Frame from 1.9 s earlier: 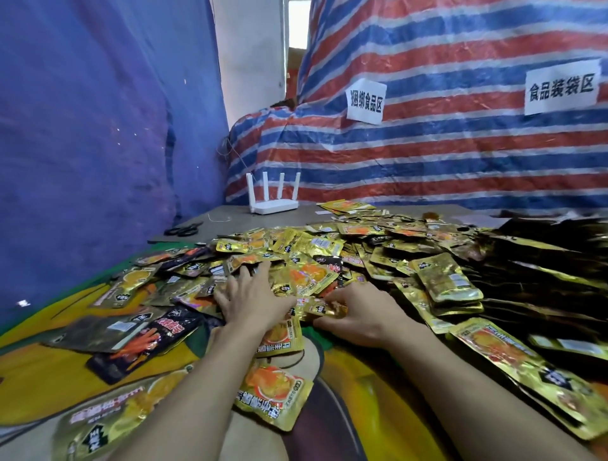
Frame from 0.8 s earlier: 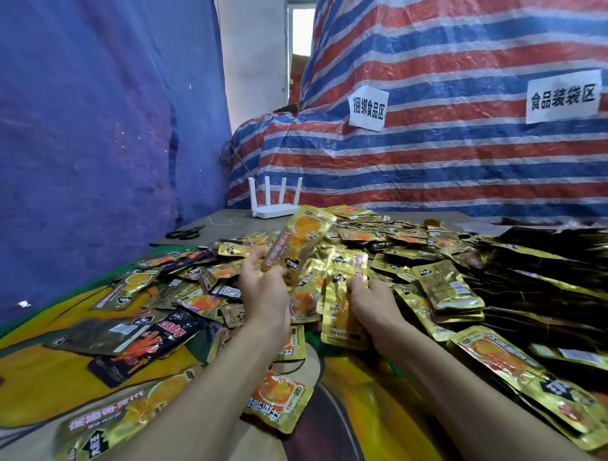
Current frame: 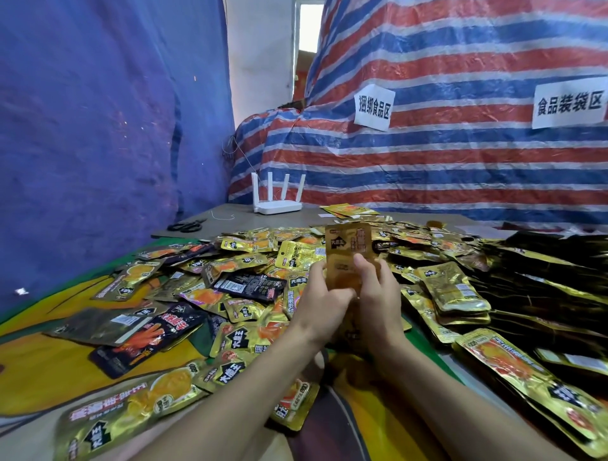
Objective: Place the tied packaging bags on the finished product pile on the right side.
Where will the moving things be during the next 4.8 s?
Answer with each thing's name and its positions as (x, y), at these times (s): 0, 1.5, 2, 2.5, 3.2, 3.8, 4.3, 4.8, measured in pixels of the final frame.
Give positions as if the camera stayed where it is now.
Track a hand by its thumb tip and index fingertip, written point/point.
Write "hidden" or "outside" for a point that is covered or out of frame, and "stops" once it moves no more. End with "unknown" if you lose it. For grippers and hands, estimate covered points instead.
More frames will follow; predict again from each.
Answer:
bundle of golden snack bags: (349, 280) (362, 300) (373, 305) (385, 310) (382, 305) (341, 296) (342, 308) (316, 274)
thin yellow rubber band: hidden hidden hidden hidden hidden (372, 280) (399, 280) (353, 294)
left hand: (358, 288)/(349, 265) (378, 316)/(378, 292) unknown
right hand: (354, 252)/(346, 263) (509, 293)/(502, 299) unknown

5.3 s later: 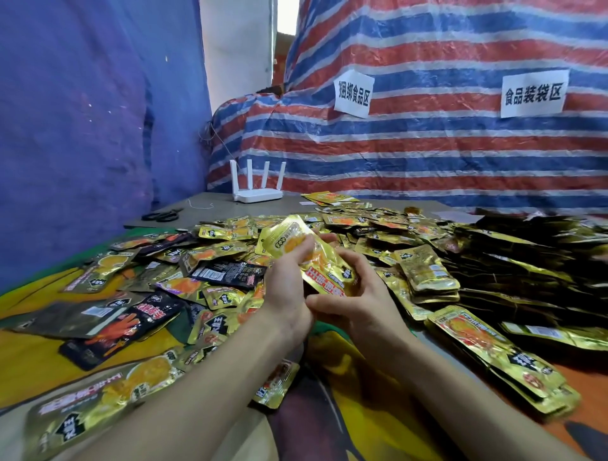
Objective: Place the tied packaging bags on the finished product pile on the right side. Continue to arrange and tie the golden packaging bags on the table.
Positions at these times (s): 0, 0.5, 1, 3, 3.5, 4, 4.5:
bundle of golden snack bags: (309, 259) (313, 270) (347, 271) (448, 254) stops
bundle of golden snack bags: hidden hidden hidden (211, 347) (226, 322) (243, 282) (308, 252)
left hand: (312, 238)/(337, 239) (311, 243)/(339, 241) (344, 251)/(346, 253) (128, 400)/(112, 359) (159, 347)/(155, 305) (182, 316)/(180, 287) (297, 251)/(294, 227)
right hand: (307, 309)/(322, 255) (316, 299)/(321, 262) (348, 270)/(353, 260) (221, 367)/(263, 330) (236, 340)/(269, 305) (271, 283)/(282, 277) (332, 251)/(328, 253)

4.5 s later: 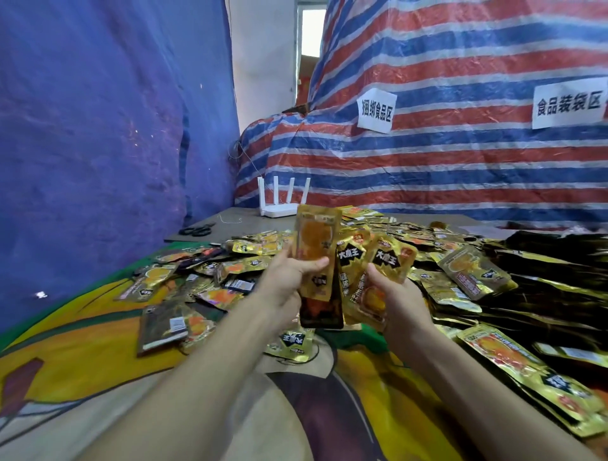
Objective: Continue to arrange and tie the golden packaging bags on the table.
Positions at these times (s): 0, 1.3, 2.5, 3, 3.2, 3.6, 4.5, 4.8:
bundle of golden snack bags: (337, 268) (375, 304) (394, 310) (387, 304) (379, 296) (372, 329) (356, 321) (358, 324)
thin yellow rubber band: hidden hidden hidden hidden hidden hidden (381, 298) (397, 289)
left hand: (328, 267)/(324, 244) (390, 315)/(377, 279) (410, 333)/(418, 294) (404, 328)/(410, 288) (400, 321)/(398, 278) (392, 314)/(397, 294) (372, 305)/(382, 302) (376, 307)/(387, 305)
right hand: (360, 267)/(356, 269) (413, 252)/(365, 266) outside outside outside (464, 290)/(465, 299) (406, 284)/(401, 291) (401, 277)/(386, 263)

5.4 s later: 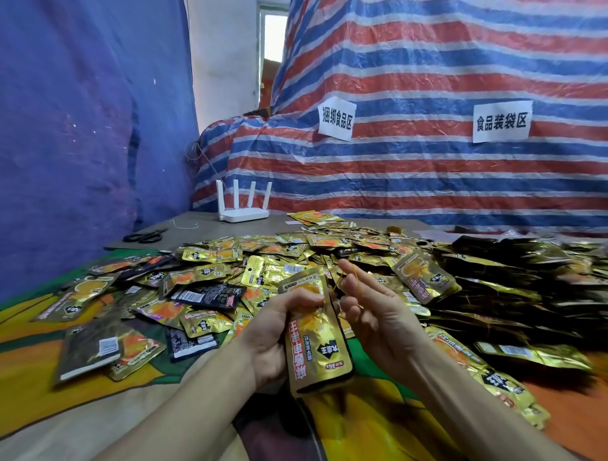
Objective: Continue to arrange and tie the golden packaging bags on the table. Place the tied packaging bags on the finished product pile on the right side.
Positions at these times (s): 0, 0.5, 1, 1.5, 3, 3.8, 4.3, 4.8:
bundle of golden snack bags: (314, 333) (314, 335) (321, 336) (274, 295) (294, 301) (429, 241) (433, 250) (436, 256)
thin yellow rubber band: (350, 293) (349, 300) (352, 293) (325, 296) hidden hidden hidden hidden
left hand: (330, 309)/(343, 306) (327, 309)/(338, 309) (335, 310)/(345, 305) (286, 267)/(288, 272) (308, 274)/(323, 284) (365, 305)/(369, 301) (372, 314)/(371, 322) (290, 317)/(250, 286)
right hand: (344, 286)/(333, 266) (342, 286)/(328, 274) (344, 281)/(333, 261) (316, 316)/(318, 280) (285, 345)/(305, 287) (419, 261)/(446, 241) (421, 263)/(441, 261) (294, 296)/(315, 292)

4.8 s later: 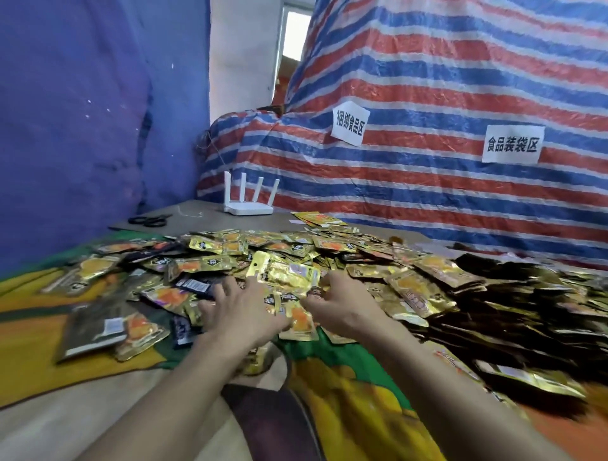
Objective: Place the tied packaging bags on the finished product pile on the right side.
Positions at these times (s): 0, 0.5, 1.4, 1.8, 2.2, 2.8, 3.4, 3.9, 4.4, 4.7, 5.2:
bundle of golden and black snack bags: hidden hidden (287, 298) (291, 286) (291, 282) (302, 293) (309, 305) (321, 304) (398, 336) (425, 364) (358, 334)
left hand: (293, 316)/(254, 281) (262, 334)/(244, 298) (240, 309)/(261, 294) (255, 259)/(237, 254) (304, 263)/(269, 263) (318, 301)/(301, 280) (326, 320)/(327, 279) (336, 318)/(346, 286) (423, 348)/(427, 299) (432, 378)/(460, 333) (385, 314)/(386, 297)
right hand: (299, 296)/(318, 294) (288, 310)/(316, 305) (301, 309)/(300, 304) (318, 305)/(318, 291) (316, 296)/(310, 277) (333, 260)/(294, 270) (337, 260)/(297, 275) (362, 290)/(360, 295) outside outside (530, 300)/(527, 311)

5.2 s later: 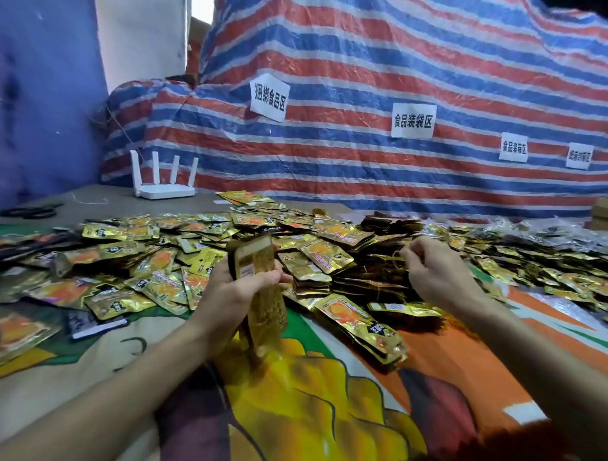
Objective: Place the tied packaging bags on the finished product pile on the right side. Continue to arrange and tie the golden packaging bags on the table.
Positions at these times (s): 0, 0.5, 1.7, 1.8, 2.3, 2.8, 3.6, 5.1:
bundle of golden and black snack bags: (259, 295) (218, 286) (210, 292) (209, 296) (189, 263) (208, 263) (210, 262) (358, 228)
thin yellow rubber band: (397, 261) (241, 259) (266, 254) (257, 262) (220, 276) hidden hidden hidden
left hand: (282, 273)/(283, 258) (236, 267)/(242, 262) (238, 280)/(251, 281) (235, 282)/(246, 282) (198, 239)/(203, 246) (213, 235)/(233, 249) (217, 238)/(236, 244) (185, 278)/(154, 257)
right hand: (401, 247)/(401, 256) (237, 253)/(235, 261) (253, 254)/(249, 228) (244, 261)/(243, 234) (191, 297)/(211, 258) (208, 291)/(222, 250) (203, 301)/(224, 248) (216, 261)/(233, 239)

